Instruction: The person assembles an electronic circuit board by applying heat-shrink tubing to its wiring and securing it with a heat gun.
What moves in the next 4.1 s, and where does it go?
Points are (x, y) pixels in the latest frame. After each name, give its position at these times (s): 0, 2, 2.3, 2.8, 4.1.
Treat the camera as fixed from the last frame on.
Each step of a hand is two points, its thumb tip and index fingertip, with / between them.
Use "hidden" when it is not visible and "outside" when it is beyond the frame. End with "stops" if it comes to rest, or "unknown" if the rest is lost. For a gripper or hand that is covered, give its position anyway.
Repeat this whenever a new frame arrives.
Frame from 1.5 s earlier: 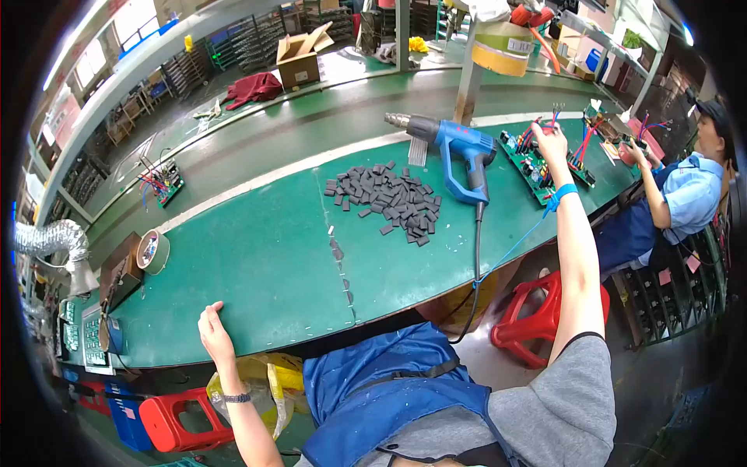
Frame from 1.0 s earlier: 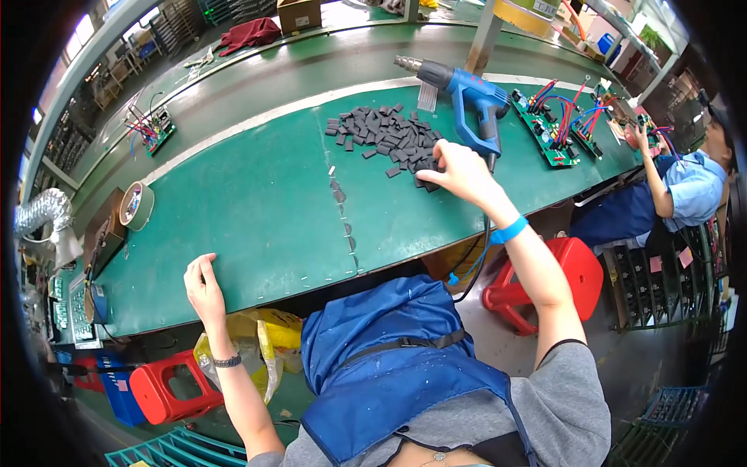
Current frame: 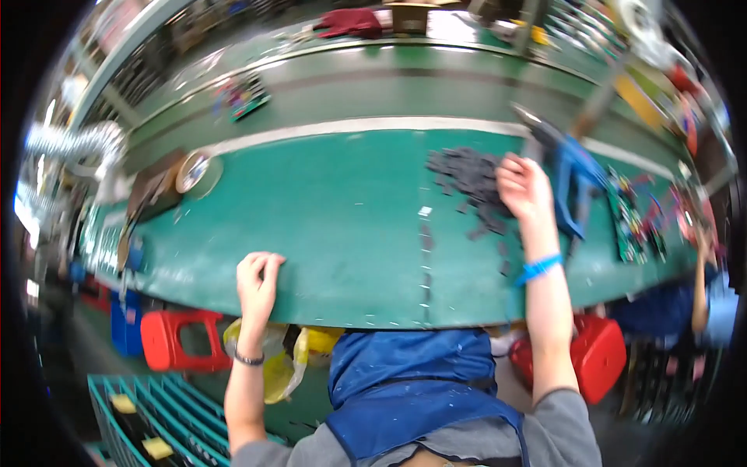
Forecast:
green circuit board with red and blue wires: (247, 98) (247, 98) (372, 210) (373, 200) (349, 212)
black heat-shrink sleeve: hidden (474, 214) (473, 211) (498, 181) hidden
left hand: (275, 260)/(278, 262) (297, 170)/(305, 154) (370, 251)/(369, 209) (392, 218)/(396, 208) (378, 201)/(380, 199)
right hand: (521, 158)/(522, 163) (465, 191)/(455, 195) (464, 192)/(451, 191) (506, 177)/(501, 175) (388, 242)/(390, 228)

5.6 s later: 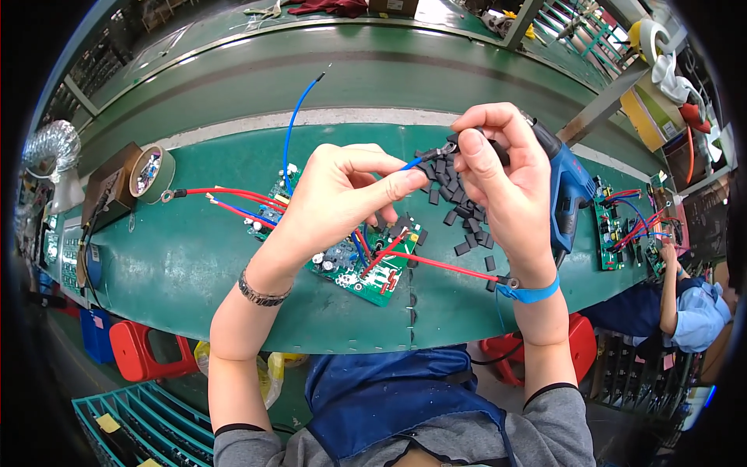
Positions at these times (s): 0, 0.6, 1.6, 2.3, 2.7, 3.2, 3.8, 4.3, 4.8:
green circuit board with red and blue wires: (338, 239) (336, 248) (332, 250) (368, 272) (371, 279) (367, 278) (360, 276) stops
black heat-shrink sleeve: (465, 138) (447, 157) hidden hidden hidden hidden hidden hidden hidden
black heat-shrink sleeve: hidden hidden hidden hidden (480, 170) (464, 165) (360, 214) hidden hidden
left hand: (417, 179)/(420, 182) (412, 180)/(412, 184) (358, 264)/(364, 261) (366, 168)/(367, 157) (383, 179)/(388, 178) (384, 184)/(388, 185) (383, 183)/(398, 154) (348, 199)/(341, 198) (288, 229)/(284, 218)
right hand: (469, 134)/(459, 125) (410, 167)/(413, 159) (402, 265)/(412, 238) (428, 221)/(418, 225) (487, 172)/(482, 171) (470, 162)/(469, 159) (372, 210)/(378, 203) (450, 227)/(444, 218) (432, 240)/(431, 230)

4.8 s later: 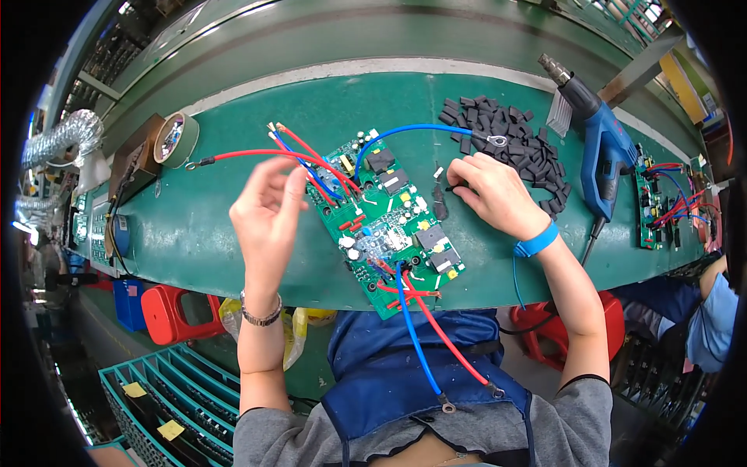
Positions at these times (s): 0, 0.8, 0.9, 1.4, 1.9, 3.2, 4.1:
black heat-shrink sleeve: hidden (502, 132) (503, 125) (486, 119) (368, 162) hidden hidden
left hand: (304, 176)/(302, 165) (411, 134)/(418, 117) (407, 135)/(417, 119) (412, 142)/(417, 123) (353, 112)/(369, 93) (336, 126)/(346, 133) (371, 125)/(372, 116)
right hand: (462, 192)/(461, 181) (507, 124)/(497, 107) (508, 122)/(500, 102) (498, 117)/(496, 102) (384, 162)/(392, 155) (394, 207)/(390, 186) (434, 129)/(433, 119)

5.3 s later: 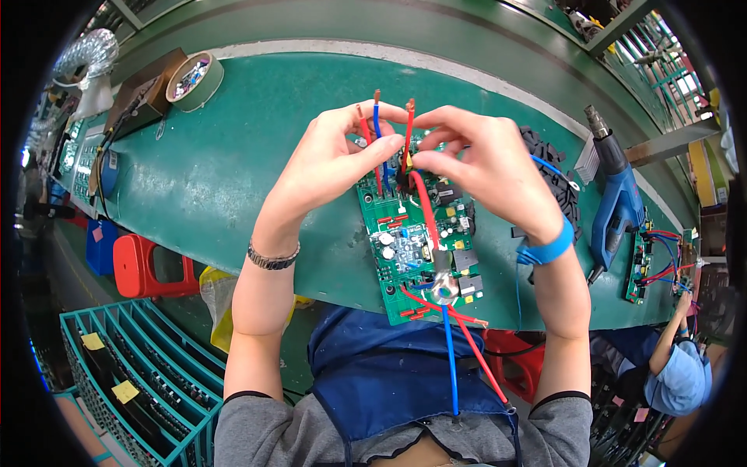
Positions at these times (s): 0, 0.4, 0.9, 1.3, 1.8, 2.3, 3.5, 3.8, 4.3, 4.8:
green circuit board with red and blue wires: (420, 233) (416, 231) (412, 230) (414, 229) (408, 234) (408, 236) (414, 236) (410, 246) (407, 240) (406, 240)
black heat-shrink sleeve: hidden hidden hidden (463, 132) (411, 114) (414, 113) hidden hidden hidden hidden
left hand: (400, 143)/(402, 122) (396, 174)/(387, 172) (387, 133)/(388, 130) (404, 125)/(411, 108) (403, 134)/(409, 121) (398, 167)/(392, 100) (384, 151)/(391, 145) (389, 166)/(404, 157) (393, 173)/(402, 158) (400, 178)/(408, 165)
right hand: (421, 155)/(426, 129) (510, 189)/(518, 186) (506, 177)/(510, 171) (474, 132)/(469, 120) (419, 107)/(421, 105) (398, 119)/(414, 115) (506, 171)/(507, 159) (460, 206)/(453, 188) (423, 165)/(420, 142) (427, 159)/(421, 148)

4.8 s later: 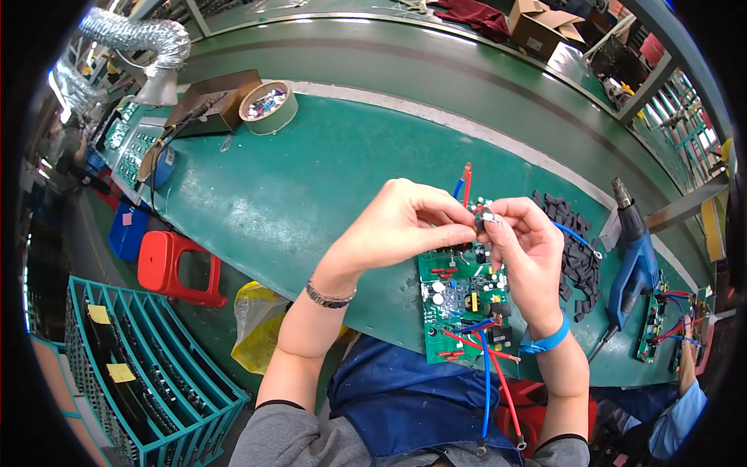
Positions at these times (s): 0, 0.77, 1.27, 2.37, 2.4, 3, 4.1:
green circuit board with red and blue wires: (463, 286) (463, 284) (469, 282) (443, 275) (445, 275) (457, 277) (472, 268)
left hand: (465, 235)/(472, 226) (461, 253)/(455, 216) (429, 265)/(430, 236) (422, 209)/(431, 231) (422, 208)/(431, 231) (456, 233)/(451, 188) (449, 263)/(442, 183)
right hand: (489, 223)/(485, 213) (474, 275)/(485, 260) (495, 245)/(504, 209) (496, 269)/(497, 252) (493, 275)/(487, 257) (478, 221)/(492, 198) (536, 293)/(550, 261)

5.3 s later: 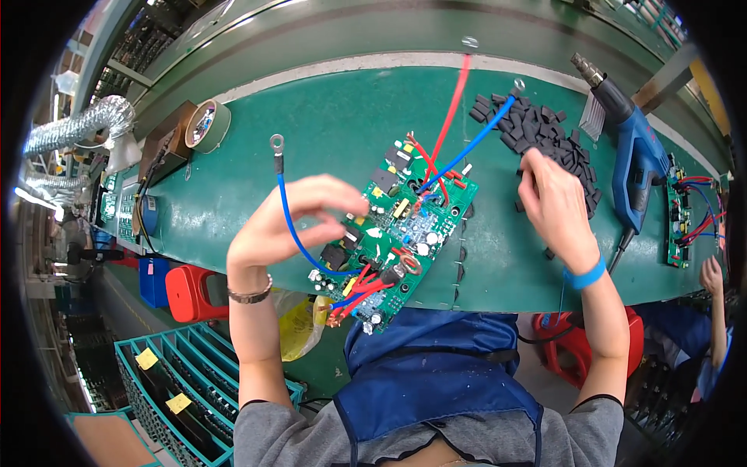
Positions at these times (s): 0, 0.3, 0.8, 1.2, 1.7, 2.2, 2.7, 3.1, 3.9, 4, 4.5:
green circuit board with red and blue wires: (394, 236) (395, 246) (394, 242) (395, 238) (389, 243) (381, 245) (378, 236) (393, 239) stops
black heat-shrink sleeve: hidden (497, 217) (464, 174) (450, 171) (460, 178) (463, 199) hidden hidden hidden hidden hidden
left hand: (350, 239)/(368, 213) (436, 201)/(444, 183) (434, 184)/(439, 164) (436, 191)/(438, 175) (447, 198)/(447, 182) (447, 204)/(452, 179) (410, 194)/(415, 183) (410, 196)/(418, 176) (424, 207)/(432, 195) (424, 209)/(433, 201) (438, 220)/(448, 208)
right hand: (528, 181)/(530, 175) (508, 220)/(502, 206) (469, 180)/(470, 164) (461, 169)/(459, 156) (469, 171)/(468, 169) (452, 204)/(458, 183) (438, 204)/(446, 190) (451, 218)/(456, 200) (537, 164)/(542, 159) (531, 176)/(539, 171) (470, 229)/(479, 210)

